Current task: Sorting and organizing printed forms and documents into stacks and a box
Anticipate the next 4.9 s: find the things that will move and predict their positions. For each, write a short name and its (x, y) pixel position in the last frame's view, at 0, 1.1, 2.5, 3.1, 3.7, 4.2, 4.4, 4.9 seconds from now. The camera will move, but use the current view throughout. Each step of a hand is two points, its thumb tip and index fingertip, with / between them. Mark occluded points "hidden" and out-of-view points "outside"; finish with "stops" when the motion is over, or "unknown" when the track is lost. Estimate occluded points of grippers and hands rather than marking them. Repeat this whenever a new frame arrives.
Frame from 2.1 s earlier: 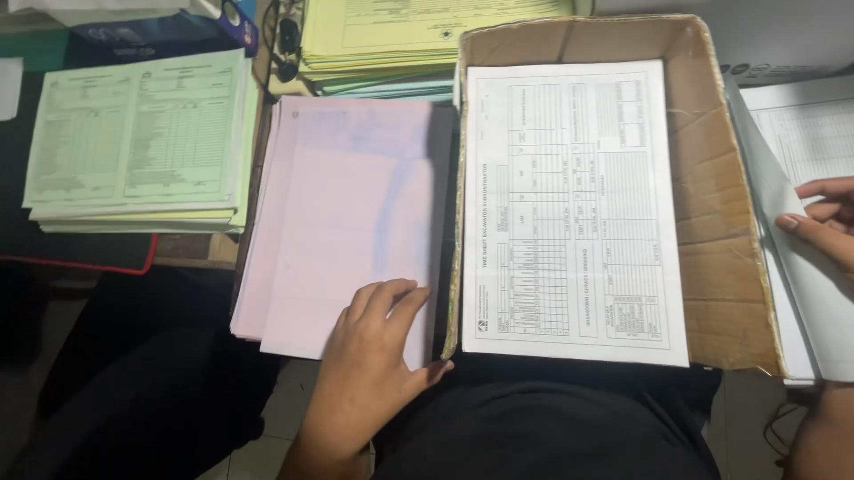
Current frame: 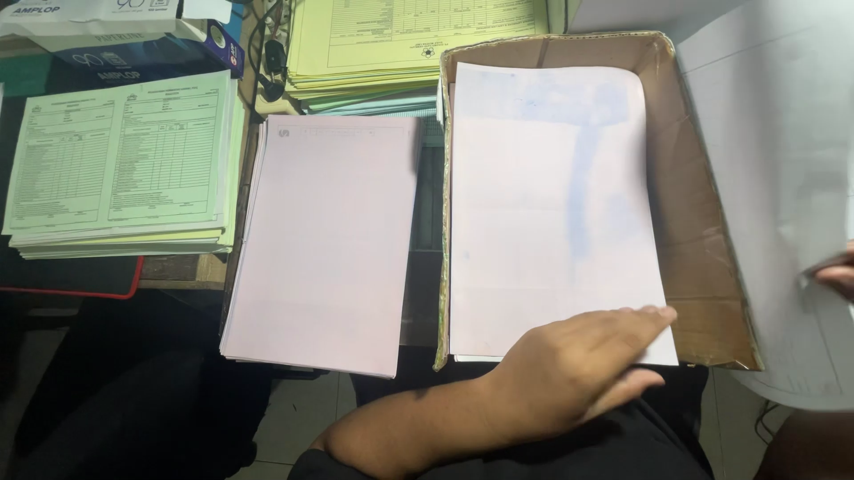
white form with large bordered table: (781, 207) (648, 266) (590, 226) stops
white form with small table and text list: (798, 178) (798, 178) (798, 178) (798, 178) outside outside outside outside
left hand: (653, 378)/(658, 314) (501, 273)/(559, 282) (470, 370)/(462, 267) (493, 348)/(493, 277) (495, 352)/(497, 289) stops
right hand: (798, 279)/(795, 281) (794, 411)/(783, 286) (733, 283)/(716, 215) (747, 193)/(806, 143) (732, 197)/(781, 181) (720, 206)/(767, 189) (705, 215)/(759, 198) (802, 183)/(813, 228)

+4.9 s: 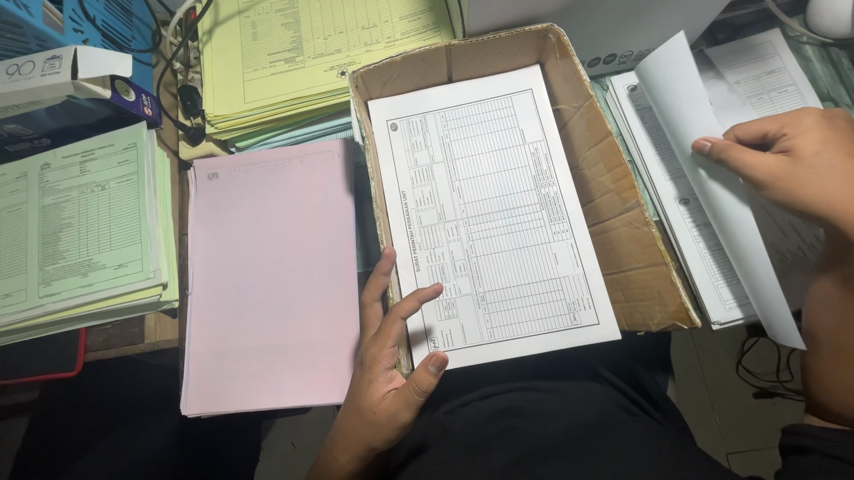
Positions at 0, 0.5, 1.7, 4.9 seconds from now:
white form with small table and text list: (741, 180) (685, 214) (587, 262) hidden
plain pink sheet with small logo: (272, 273) (272, 273) (272, 273) (504, 265)
left hand: (443, 354)/(443, 293) (461, 337)/(437, 297) (476, 346)/(480, 323) (620, 379)/(622, 300)
right hand: (700, 140)/(718, 178) (694, 233)/(715, 252) (638, 255)/(641, 132) unknown

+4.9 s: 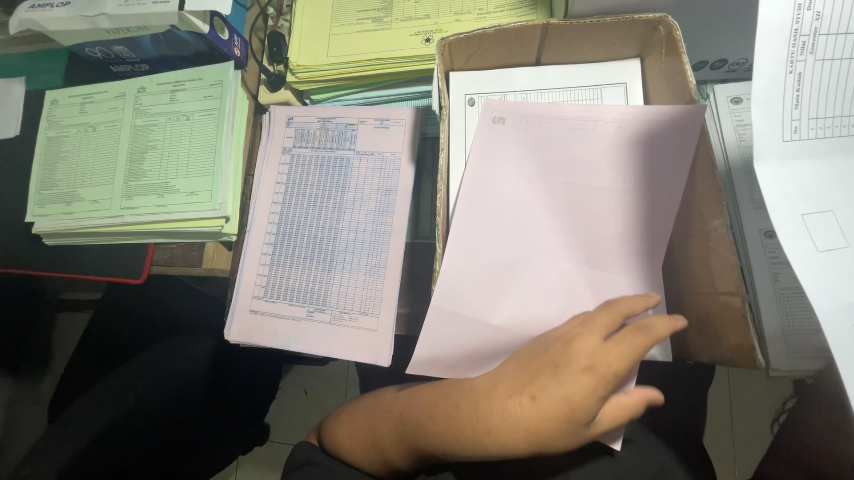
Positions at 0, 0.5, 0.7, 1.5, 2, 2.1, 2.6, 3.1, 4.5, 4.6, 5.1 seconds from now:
white form with small table and text list: hidden hidden hidden (597, 277) (569, 221) stops
plain pink sheet with small logo: (554, 260) (540, 253) (528, 238) (453, 266) (453, 266) (453, 266) (453, 266) hidden hidden hidden hidden
white form with two matching tables: (767, 240) (767, 240) (767, 240) (767, 240) (767, 240) (767, 240) (767, 240) (767, 240) outside outside outside
left hand: (652, 402)/(675, 322) (540, 359)/(563, 356) (558, 357)/(568, 354) (482, 446)/(448, 403) (450, 393)/(445, 338) (447, 387)/(452, 333) (442, 363)/(453, 304) (448, 368)/(445, 250) (541, 392)/(519, 302) (540, 391)/(520, 303) (536, 385)/(522, 307)

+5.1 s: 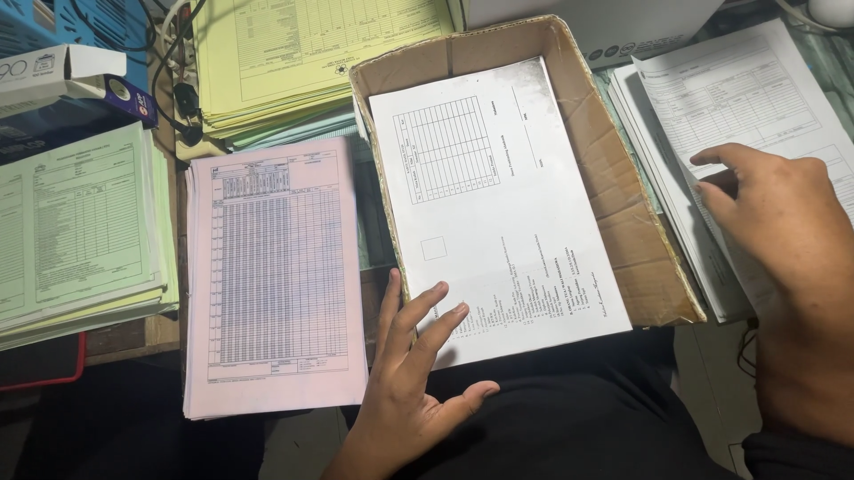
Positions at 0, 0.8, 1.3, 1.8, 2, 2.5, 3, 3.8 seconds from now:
white form with two matching tables: (761, 163) (761, 164) (736, 171) stops
right hand: (704, 184)/(698, 160) (674, 177)/(712, 171) (711, 152)/(732, 114) (744, 106)/(802, 64) (744, 109)/(802, 65) (750, 104)/(818, 44) (757, 102)/(810, 32) (757, 105)/(818, 31)

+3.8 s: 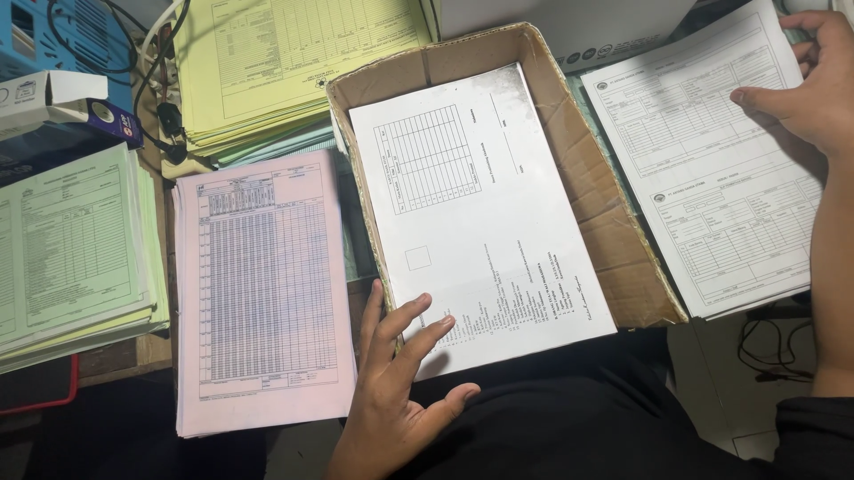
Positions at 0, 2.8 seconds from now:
pink form with dense blue grid: (263, 292) (240, 298)
left hand: (476, 386)/(452, 324) (316, 327)/(297, 327)

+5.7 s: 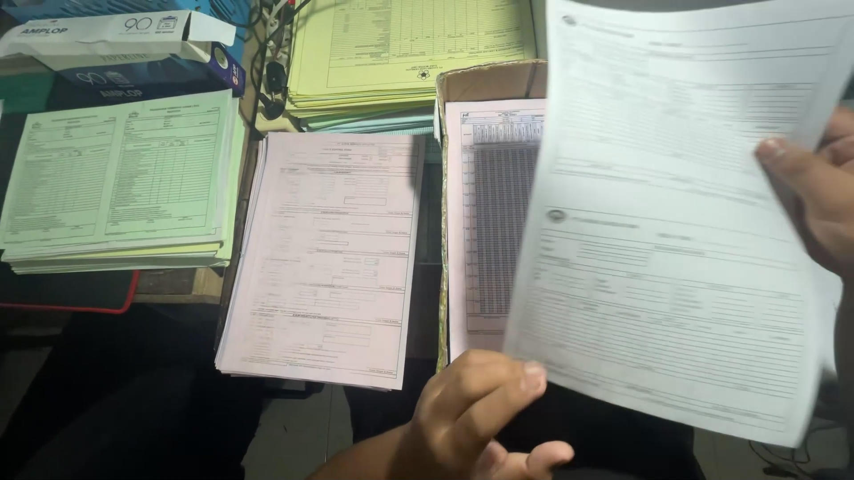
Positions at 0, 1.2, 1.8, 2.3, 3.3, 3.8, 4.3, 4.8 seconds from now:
white form with two matching tables: (681, 213) (553, 229) stops
white CV. Arafah Mina receipt sheet: hidden (800, 229) (800, 229) (800, 229) (839, 237) (851, 236) (833, 226) (821, 223)
left hand: (566, 453)/(536, 388) (512, 388)/(440, 277) (531, 378)/(453, 289) (508, 370)/(462, 279) (506, 367)/(462, 281) (505, 365)/(462, 280) (501, 356)/(461, 280) (500, 354)/(460, 279)
right hand: (743, 150)/(733, 120) (733, 365)/(704, 250) outside/(807, 226) (704, 246)/(749, 230) (754, 243)/(753, 216) (747, 232)/(769, 216) (726, 231)/(750, 215) (717, 244)/(725, 223)

